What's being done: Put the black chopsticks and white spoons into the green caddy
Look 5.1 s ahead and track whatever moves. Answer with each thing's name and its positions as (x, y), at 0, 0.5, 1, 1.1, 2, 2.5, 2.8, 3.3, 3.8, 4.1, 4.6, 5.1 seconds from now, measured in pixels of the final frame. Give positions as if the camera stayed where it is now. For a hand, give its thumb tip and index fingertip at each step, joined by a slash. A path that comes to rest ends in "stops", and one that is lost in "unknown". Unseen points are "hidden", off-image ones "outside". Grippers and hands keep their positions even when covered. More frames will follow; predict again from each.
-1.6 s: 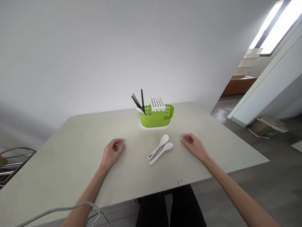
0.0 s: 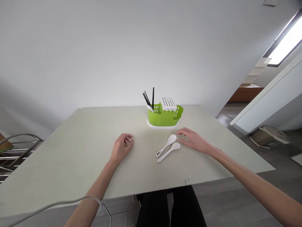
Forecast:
white spoon with dark handle label: (167, 144) (167, 144) (167, 144) (165, 144) (172, 113) (159, 109) (152, 113) (147, 110) hidden hidden hidden hidden
left hand: (132, 140)/(132, 139) (135, 143)/(134, 139) (136, 144)/(135, 139) (136, 144)/(135, 139) (138, 146)/(136, 140) (138, 148)/(137, 142) (137, 149)/(137, 143) (138, 148)/(136, 141) (137, 145)/(135, 139) stops
right hand: (179, 139)/(176, 137) (177, 141)/(173, 137) (172, 140)/(163, 138) (171, 140)/(163, 139) (175, 112)/(173, 111) (155, 109)/(158, 106) (147, 112)/(151, 112) (143, 109)/(148, 108) (154, 126)/(156, 111) (178, 149)/(169, 139) (181, 152)/(172, 147) (175, 150)/(172, 151)

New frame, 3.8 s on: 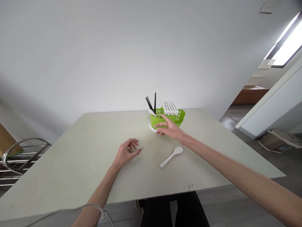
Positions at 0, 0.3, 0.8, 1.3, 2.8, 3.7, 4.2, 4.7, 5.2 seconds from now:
plain white spoon: (172, 156) (172, 156) (172, 156) (173, 156) hidden (187, 108) stops
green utensil caddy: (167, 119) (167, 119) (167, 119) (167, 119) (167, 119) (167, 119) (167, 119) (167, 120) (179, 116)
right hand: (157, 130)/(158, 115) (181, 153)/(172, 143) (184, 156)/(175, 151) (179, 154)/(175, 155) (164, 115)/(161, 113) (173, 126)/(163, 120) (184, 133)/(178, 121) (182, 136)/(176, 121) (192, 131)/(188, 118)

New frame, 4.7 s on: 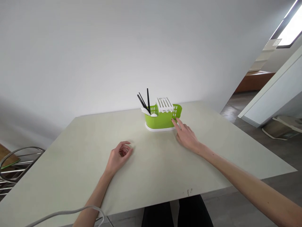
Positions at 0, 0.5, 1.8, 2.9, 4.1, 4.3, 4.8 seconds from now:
green utensil caddy: (162, 119) (175, 113) (187, 107) stops
right hand: (180, 134)/(172, 119) (190, 128)/(186, 114) (190, 135)/(191, 128) (189, 137)/(190, 126) (189, 136)/(188, 122) (190, 136)/(189, 122) (191, 134)/(191, 121)

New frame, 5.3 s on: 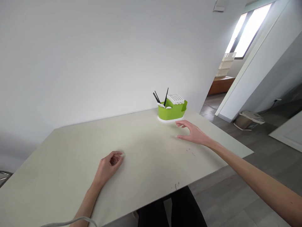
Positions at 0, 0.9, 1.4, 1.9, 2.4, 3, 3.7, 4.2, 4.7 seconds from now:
green utensil caddy: (172, 110) (172, 110) (172, 110) (173, 111) (170, 114) (160, 123) (151, 135) stops
left hand: (124, 157)/(122, 156) (125, 162)/(121, 146) (125, 162)/(121, 149) (125, 161)/(122, 150) (127, 161)/(124, 151) (128, 166)/(127, 154) (123, 179)/(122, 165) (123, 175)/(121, 162) (121, 170)/(120, 160)
right hand: (177, 136)/(175, 123) (181, 141)/(180, 133) (188, 119)/(190, 108) (180, 121)/(181, 111) (178, 126)/(178, 114) (170, 137)/(169, 122) (164, 149)/(164, 132) (165, 151)/(164, 135) (169, 151)/(165, 135)

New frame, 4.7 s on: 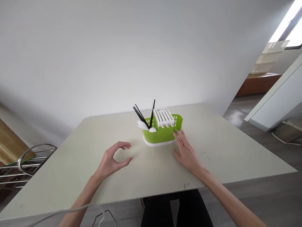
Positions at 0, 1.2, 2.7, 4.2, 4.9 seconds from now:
bunch of black chopsticks: (145, 118) (145, 118) (151, 112) (144, 111) (98, 115)
left hand: (131, 156)/(130, 147) (132, 142)/(129, 135) (159, 104)/(155, 107) (140, 96)/(132, 99) (88, 103)/(74, 108)
right hand: (177, 148)/(174, 132) (177, 148)/(175, 133) (174, 148)/(175, 141) (182, 148)/(182, 134) (179, 152)/(178, 137)

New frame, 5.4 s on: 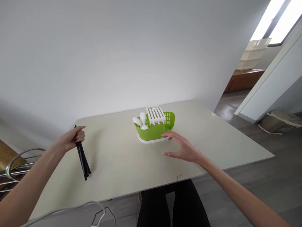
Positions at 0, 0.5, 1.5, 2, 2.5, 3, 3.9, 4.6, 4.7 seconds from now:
bunch of black chopsticks: (81, 154) (82, 160) (95, 137) (76, 160) (76, 160) (80, 156) (82, 148) (79, 153) (79, 153)
left hand: (89, 126)/(75, 131) (98, 134)/(88, 136) (99, 136)/(95, 133) (123, 156)/(121, 143) (112, 154)/(109, 144) (87, 153)/(81, 150) (89, 149)/(87, 143) (107, 149)/(107, 145) (116, 147)/(117, 141)
right hand: (165, 154)/(162, 136) (162, 156)/(160, 140) (163, 156)/(160, 142) (168, 158)/(165, 141) (180, 149)/(180, 129) (176, 141)/(179, 119) (175, 143)/(175, 129) (174, 149)/(171, 135) (174, 149)/(171, 135)

